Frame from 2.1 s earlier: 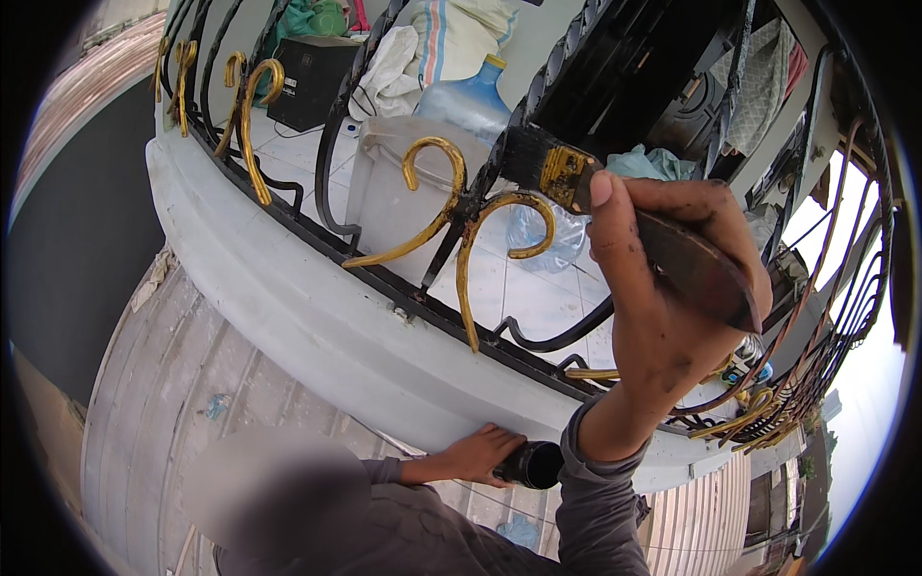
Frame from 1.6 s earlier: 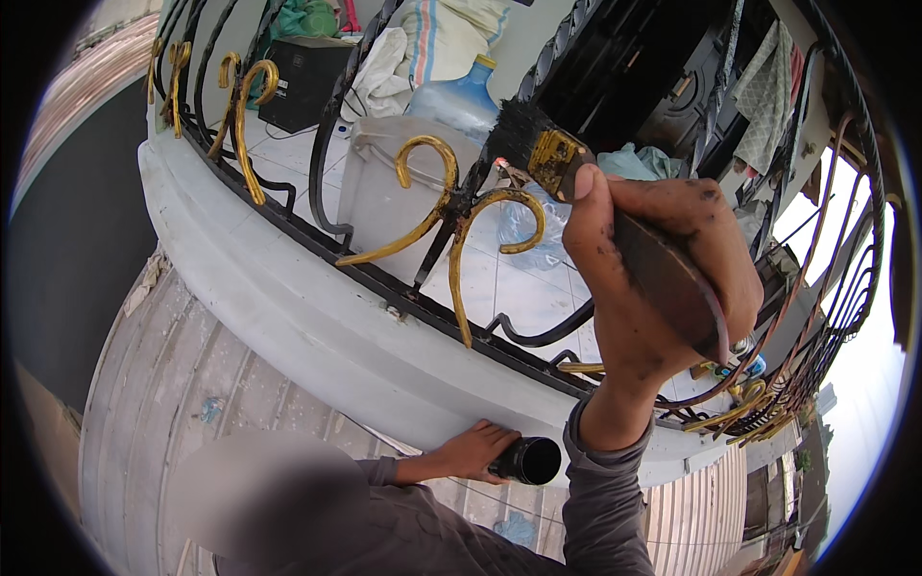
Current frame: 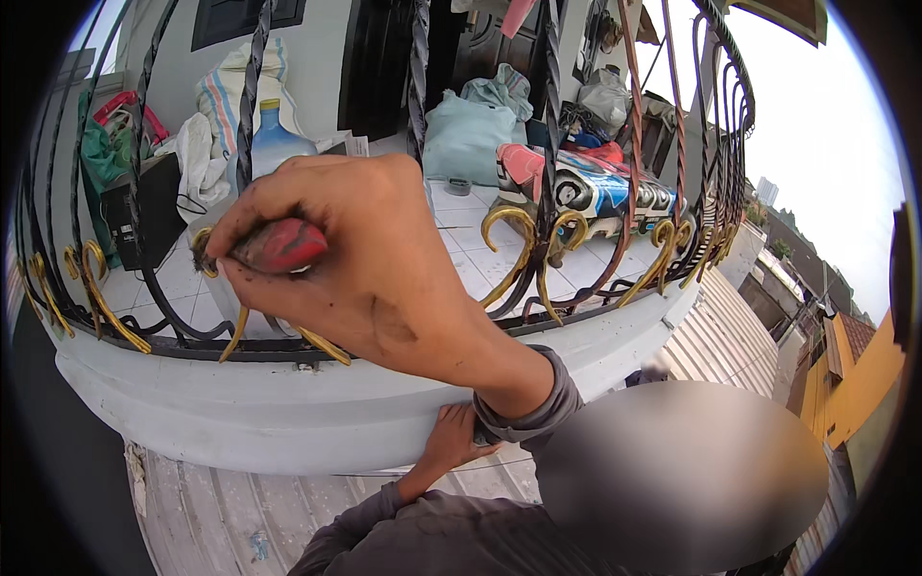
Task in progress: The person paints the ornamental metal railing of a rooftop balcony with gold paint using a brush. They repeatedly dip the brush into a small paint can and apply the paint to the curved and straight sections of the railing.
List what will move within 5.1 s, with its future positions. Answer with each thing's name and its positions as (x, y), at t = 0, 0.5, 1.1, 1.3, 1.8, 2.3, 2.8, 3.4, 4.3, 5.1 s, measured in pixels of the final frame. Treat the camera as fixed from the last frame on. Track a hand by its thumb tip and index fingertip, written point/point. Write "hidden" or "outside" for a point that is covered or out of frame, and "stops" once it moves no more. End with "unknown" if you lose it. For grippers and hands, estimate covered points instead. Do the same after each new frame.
paintbrush with red-tipped handle: (259, 248) (549, 381) (791, 443) (769, 435) (536, 402) (513, 403) (526, 397) (551, 415) (533, 416) (532, 419)
small can of black paint: hidden (492, 423) (468, 418) (471, 420) (488, 424) (487, 425) (480, 428) (478, 424) (482, 418) (484, 418)
left hand: (498, 446)/(481, 402) (498, 443)/(475, 396) (475, 445)/(451, 401) (478, 448)/(454, 402) (489, 452)/(467, 400) (491, 454)/(466, 403) (486, 451)/(468, 406) (486, 450)/(466, 409) (501, 445)/(480, 404) (500, 444)/(480, 406)
right hand: (265, 255)/(251, 224) (554, 397)/(571, 377) (787, 439)/(789, 438) (767, 425)/(765, 431) (531, 406)/(537, 399) (508, 410)/(510, 401) (519, 400)/(525, 394) (548, 408)/(544, 412) (528, 423)/(537, 415) (532, 427)/(542, 420)

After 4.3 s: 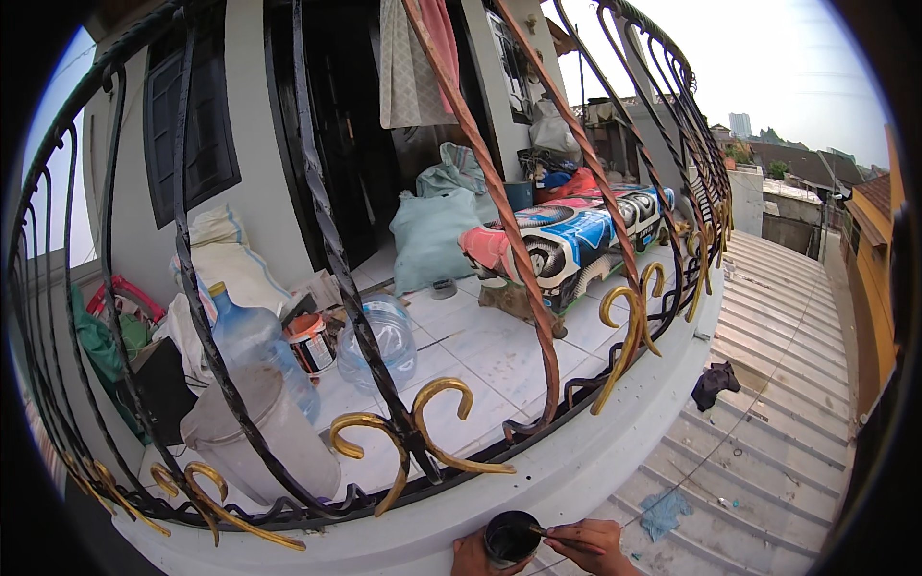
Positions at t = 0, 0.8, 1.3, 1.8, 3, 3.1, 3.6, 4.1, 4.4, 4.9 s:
paintbrush with red-tipped handle: (552, 536) (549, 541) (548, 547) (550, 549) (564, 549) (564, 551) (561, 555) (567, 472) (550, 457) (542, 454)
small can of black paint: (511, 539) (511, 540) (501, 540) (498, 540) (505, 544) (505, 545) (498, 548) (485, 548) (478, 550) (471, 554)
left hand: (537, 560)/(507, 525) (534, 561)/(506, 528) (530, 560)/(504, 531) (520, 562)/(501, 539) (523, 565)/(496, 535) (522, 566)/(496, 536) (519, 568)/(492, 537) (508, 567)/(468, 536) (506, 571)/(462, 541) (501, 574)/(469, 540)
right hand: (549, 542)/(555, 535) (553, 547)/(559, 540) (546, 551)/(549, 544) (546, 555)/(552, 547) (555, 554)/(561, 547) (555, 555)/(563, 548) (550, 557)/(557, 547) (564, 471)/(569, 466) (544, 458)/(550, 452) (538, 456)/(543, 453)

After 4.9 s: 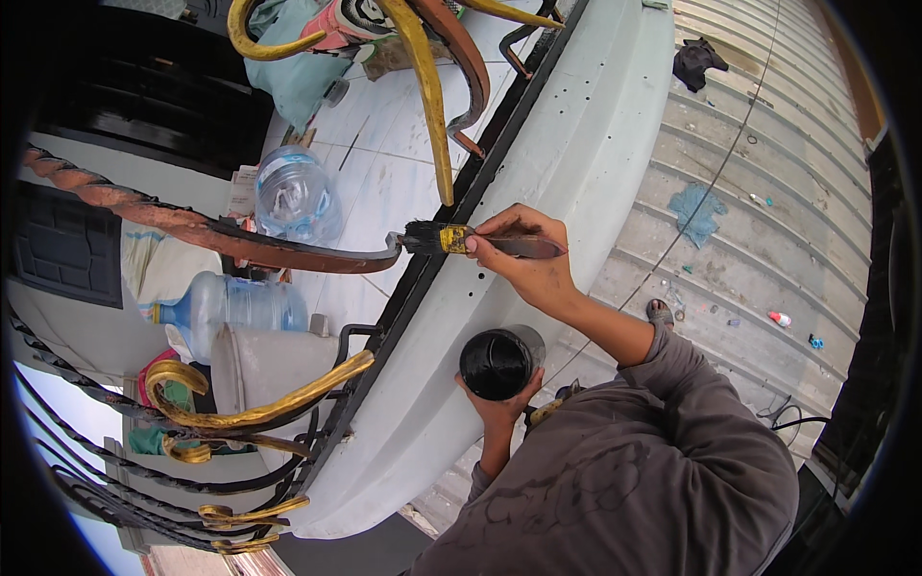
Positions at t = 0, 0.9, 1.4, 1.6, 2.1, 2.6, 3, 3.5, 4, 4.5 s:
paintbrush with red-tipped handle: (481, 242) (472, 267) (476, 274) (468, 271) (466, 278) (490, 222) (482, 237) (457, 224) (471, 228) (502, 225)
left hand: (540, 373)/(490, 347) (539, 371)/(494, 348) (539, 370)/(493, 348) (540, 371)/(492, 348) (540, 377)/(495, 351) (539, 378)/(502, 354) (535, 383)/(501, 359) (536, 383)/(505, 359) (540, 380)/(499, 354) (546, 375)/(494, 354)
right hand: (476, 247)/(483, 238) (477, 278)/(480, 268) (475, 281)/(474, 275) (474, 287)/(464, 275) (460, 284)/(463, 272) (468, 225)/(475, 220) (469, 226)/(474, 225) (450, 219)/(464, 221) (464, 219)/(475, 223) (482, 220)/(493, 220)

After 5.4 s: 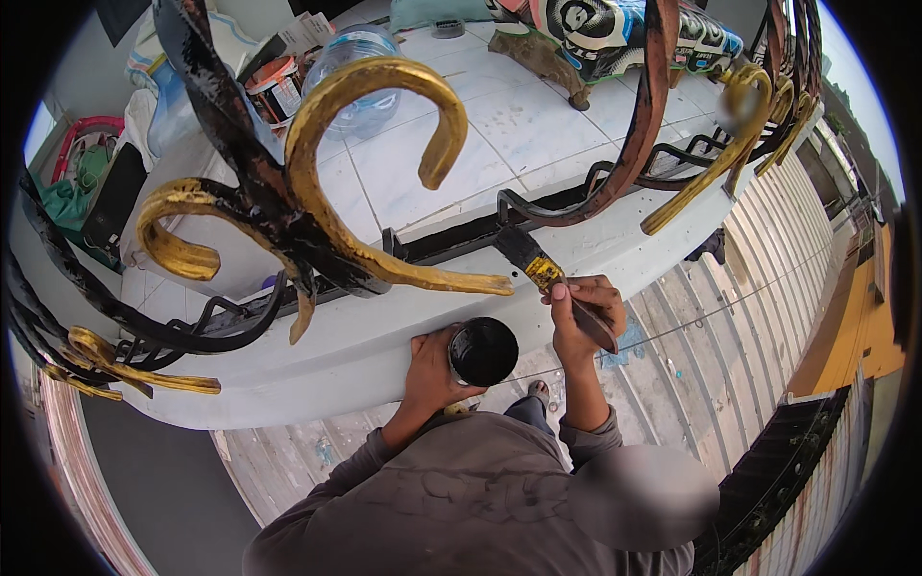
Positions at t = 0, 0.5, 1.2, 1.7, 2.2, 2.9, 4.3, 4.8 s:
paintbrush with red-tipped handle: (559, 289) (517, 260) (514, 279) (526, 283) (517, 275) (560, 290) (592, 282) (588, 280)
small can of black paint: (481, 353) (494, 350) (501, 345) stops
right hand: (555, 282)/(575, 285) (519, 292)/(516, 273) (517, 298)/(500, 272) (524, 300)/(508, 276) (516, 304)/(498, 279) (541, 314)/(530, 307) (563, 331)/(557, 308) (572, 329)/(564, 311)

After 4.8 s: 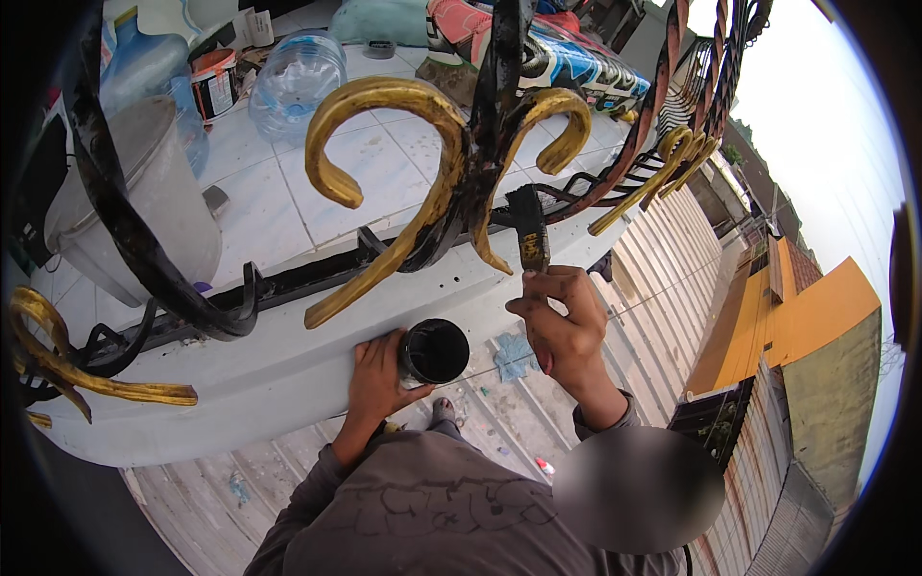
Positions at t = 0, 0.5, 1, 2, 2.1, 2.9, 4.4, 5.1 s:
paintbrush with red-tipped handle: (536, 276) (543, 288) (516, 296) (610, 279) (595, 271) (575, 278) (567, 305) (505, 376)
right hand: (522, 319)/(519, 302) (533, 330)/(526, 311) (509, 328)/(503, 315) (593, 320)/(598, 304) (596, 315)/(598, 299) (577, 323)/(574, 309) (565, 345)/(567, 316) (511, 389)/(512, 375)

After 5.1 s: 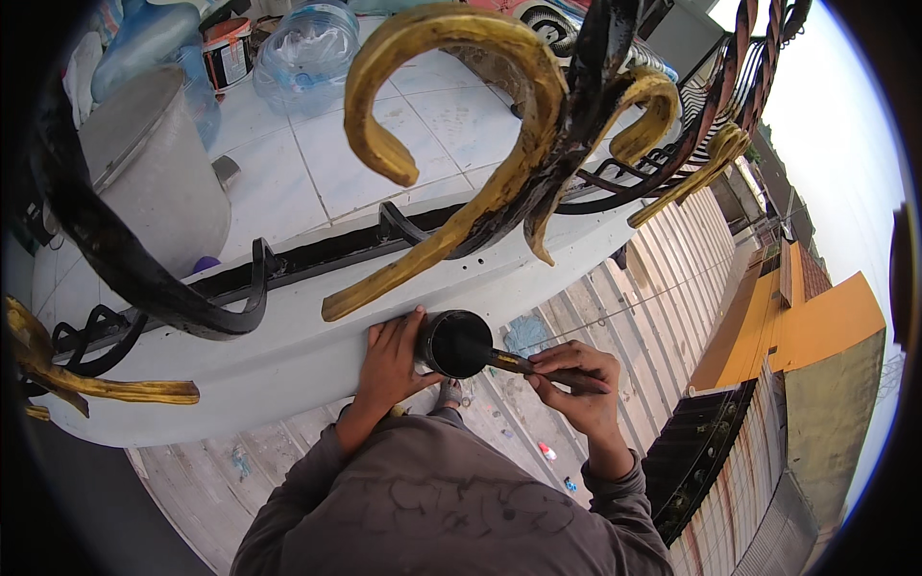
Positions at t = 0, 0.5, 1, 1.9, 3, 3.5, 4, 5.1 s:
paintbrush with red-tipped handle: (527, 367) (486, 361) (465, 354) (462, 353) (511, 347) (514, 344) (506, 331) (503, 328)
small can of black paint: (454, 344) (453, 344) (444, 344) (439, 339) (438, 342) (432, 343) (430, 335) (427, 329)
left hand: (444, 378)/(415, 309) (445, 374)/(417, 311) (444, 374)/(417, 314) (444, 375)/(414, 312) (439, 373)/(412, 314) (432, 369)/(410, 317) stops
right hand: (532, 380)/(534, 367) (489, 373)/(481, 357) (467, 362)/(466, 352) (459, 361)/(462, 355) (514, 345)/(516, 336) (518, 339)/(517, 335) (514, 323)/(512, 320) (509, 322)/(508, 319)

